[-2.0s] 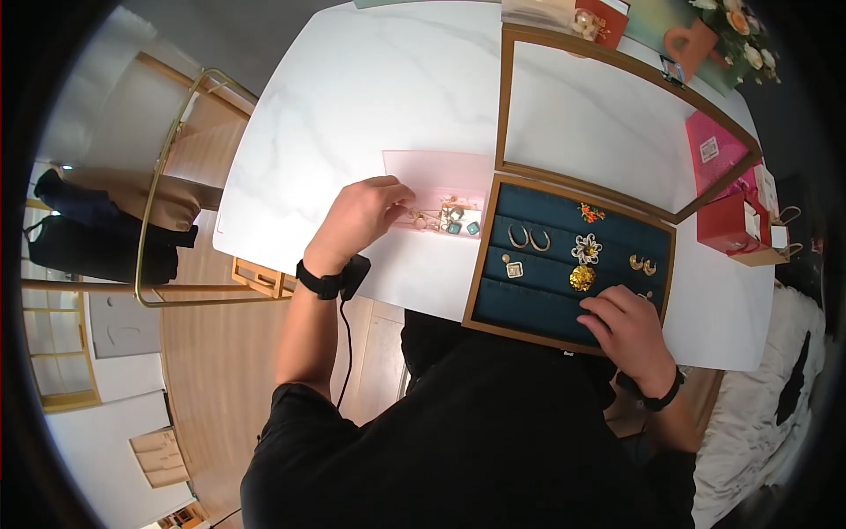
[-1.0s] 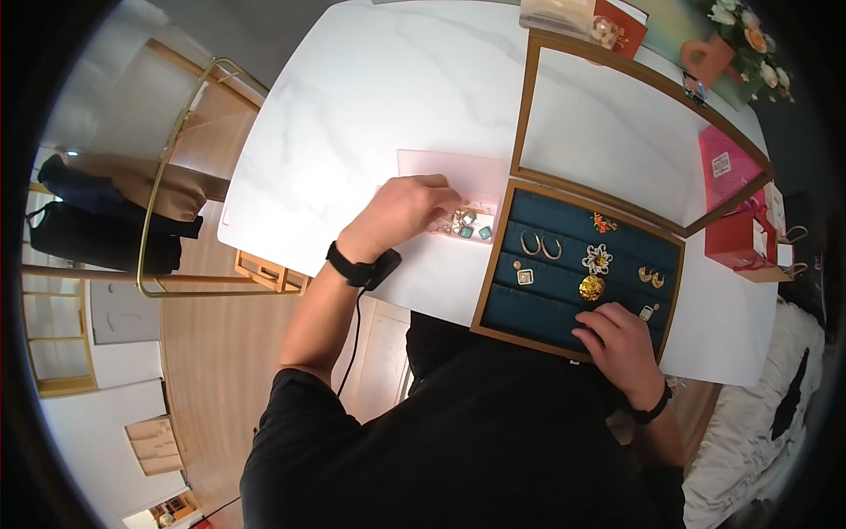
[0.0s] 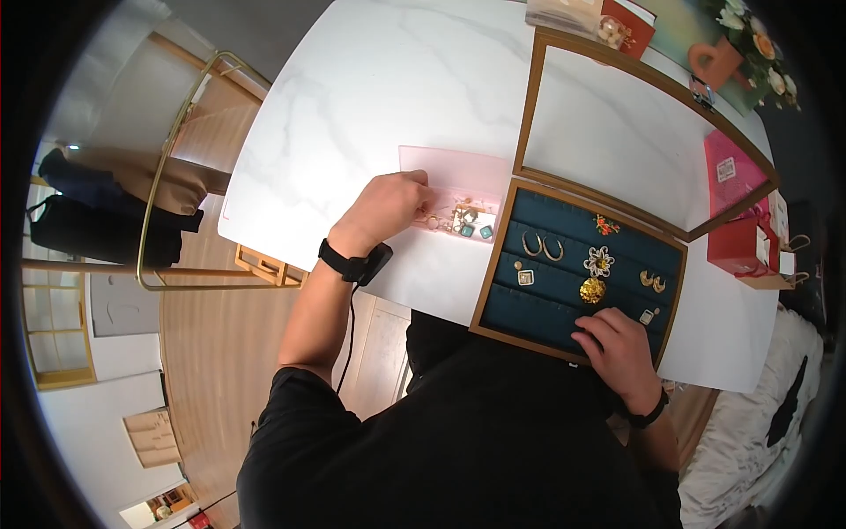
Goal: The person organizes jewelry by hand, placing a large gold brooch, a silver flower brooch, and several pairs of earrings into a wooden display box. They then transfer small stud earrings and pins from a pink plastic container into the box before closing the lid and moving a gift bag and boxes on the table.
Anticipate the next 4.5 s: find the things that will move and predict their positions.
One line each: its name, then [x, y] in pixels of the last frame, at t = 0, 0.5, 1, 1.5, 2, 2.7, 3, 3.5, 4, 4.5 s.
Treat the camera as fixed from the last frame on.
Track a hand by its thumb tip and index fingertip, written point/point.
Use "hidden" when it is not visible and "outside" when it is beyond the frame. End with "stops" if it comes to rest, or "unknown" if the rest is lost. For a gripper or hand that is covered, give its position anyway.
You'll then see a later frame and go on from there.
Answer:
gold hoop earring with dangling bar: [431, 218] [431, 215] [523, 262] [552, 281] stops
left hand: [417, 212]/[422, 204] [416, 199]/[421, 195] [521, 256]/[528, 254] [547, 252]/[561, 262] [542, 265]/[556, 261] [537, 269]/[547, 251] [537, 265]/[547, 253] [550, 267]/[555, 259] [544, 263]/[554, 256] [541, 267]/[548, 261]
right hand: [576, 336]/[583, 324] [573, 334]/[580, 323] [549, 279]/[551, 251] [561, 290]/[549, 288] [559, 289]/[547, 286] [558, 290]/[550, 285] [558, 295]/[554, 290] [566, 293]/[568, 282] [563, 298]/[567, 292] [564, 297]/[569, 298]

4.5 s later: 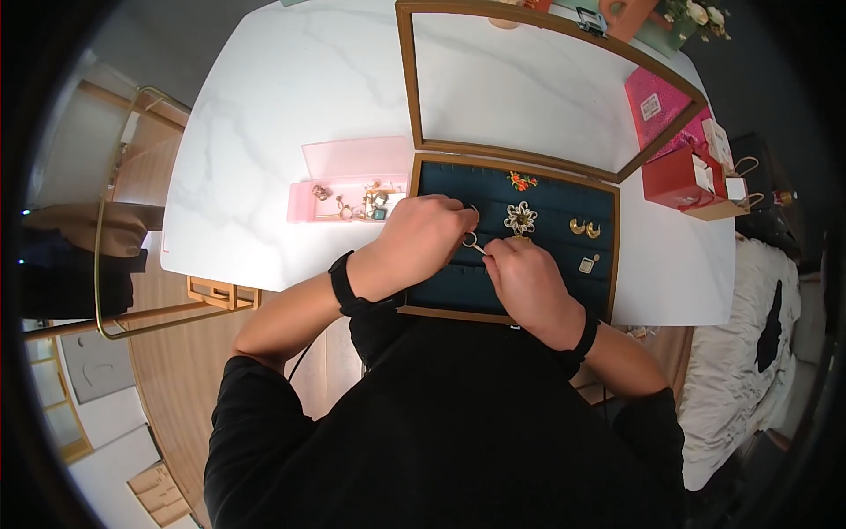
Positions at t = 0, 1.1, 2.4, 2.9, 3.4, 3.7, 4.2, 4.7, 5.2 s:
gold hoop earring with dangling bar: [473, 242] [479, 247] [481, 251] [477, 249] [478, 251] [483, 259] [495, 259] [481, 251] [481, 251]
left hand: [457, 235]/[463, 227] [465, 249]/[465, 237] [459, 253]/[452, 251] [454, 255]/[449, 252] [449, 252]/[443, 252] [463, 256]/[457, 252] [479, 256]/[473, 253] [466, 243]/[462, 235] [294, 188]/[293, 179]
right hand: [488, 260]/[493, 260] [490, 260]/[497, 263] [488, 263]/[495, 265] [489, 266]/[495, 266] [505, 272]/[500, 264] [517, 274]/[523, 269] [533, 294]/[542, 287] stops

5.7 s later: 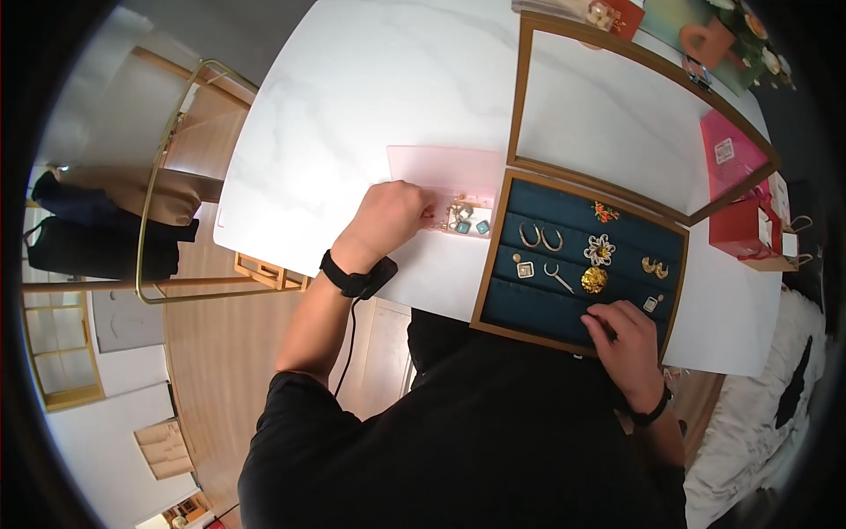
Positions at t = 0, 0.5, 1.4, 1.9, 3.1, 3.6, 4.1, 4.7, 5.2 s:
gold hoop earring with dangling bar: [432, 211] [435, 208] [669, 303] [639, 299] [624, 289] stops
left hand: [423, 216]/[422, 209] [423, 200]/[425, 195] [671, 297]/[672, 295] [564, 358]/[570, 337] [577, 367]/[579, 353] [583, 361]/[591, 348] [578, 359]/[585, 346] [576, 362]/[585, 346] [580, 354]/[581, 346]
right hand: [586, 320]/[594, 312] [590, 321]/[598, 312] [677, 301]/[687, 295] [647, 298]/[647, 294] [634, 279]/[636, 278] [633, 286]/[635, 280] [632, 298]/[635, 282] [632, 290]/[633, 276] [632, 288]/[631, 270]

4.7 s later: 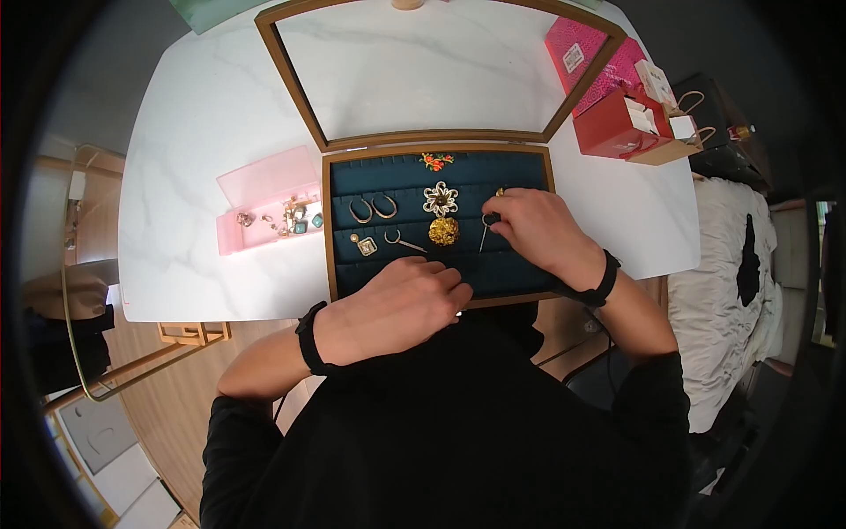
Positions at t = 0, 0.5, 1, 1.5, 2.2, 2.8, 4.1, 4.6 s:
gold hoop earring with dangling bar: [485, 231] [484, 231] [485, 232] [483, 235] [482, 236] [476, 246] [483, 235] [483, 235]
left hand: [449, 321]/[449, 302] [447, 312]/[444, 304] [446, 321]/[448, 302] [445, 320]/[445, 301] [443, 320]/[445, 302] [441, 324]/[441, 305] [385, 328]/[387, 300] [360, 295]/[348, 286]
right hand: [495, 228]/[490, 213] [495, 226]/[486, 207] [493, 228]/[486, 216] [493, 232]/[487, 220] [493, 238]/[486, 224] [488, 243]/[489, 237] [507, 235]/[505, 220] [491, 273]/[499, 259]

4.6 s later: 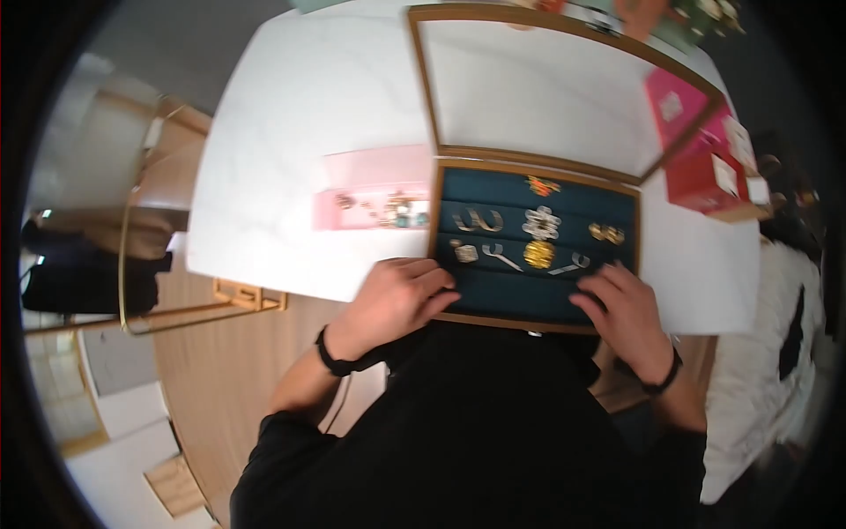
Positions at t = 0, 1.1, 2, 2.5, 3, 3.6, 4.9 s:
round dark blue earring: hidden hidden [338, 202] [338, 208] [337, 220] stops
left hand: [454, 298]/[445, 288] [399, 206]/[399, 201] [332, 198]/[331, 190] [337, 211]/[340, 202] [334, 206]/[340, 195] [393, 218]/[393, 209] [390, 226]/[387, 222]
right hand: [575, 301]/[585, 290] [531, 317]/[553, 321] [515, 315]/[538, 317] [509, 312]/[531, 313] [512, 310]/[534, 310] [516, 309]/[538, 311] [520, 310]/[543, 310]

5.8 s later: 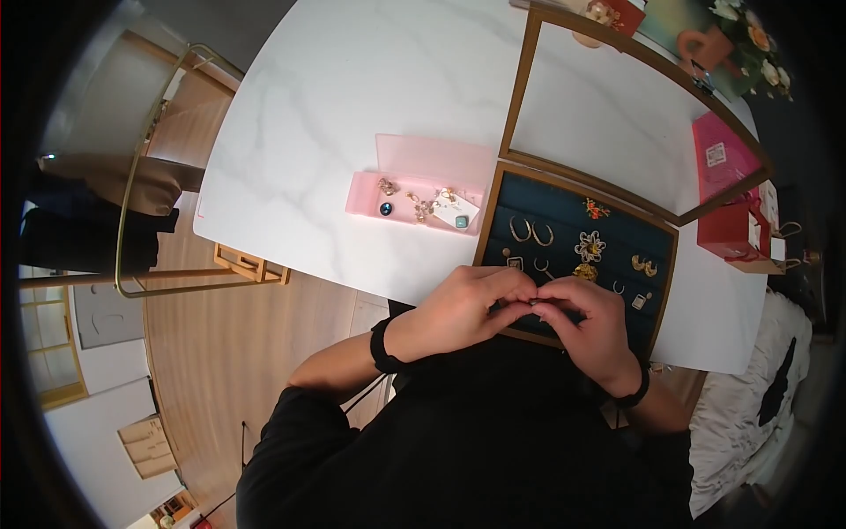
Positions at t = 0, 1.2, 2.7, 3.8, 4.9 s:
teal square stud earring: [534, 300] [589, 311] [627, 247] stops
teal square stud earring: [461, 221] hidden [482, 220] stops
left hand: [526, 310]/[530, 298] [456, 219]/[462, 204] [462, 222]/[472, 212] stops
right hand: [534, 308]/[539, 293] [584, 319]/[586, 303] [623, 254]/[621, 237] [627, 248]/[625, 237] [627, 243]/[624, 239]

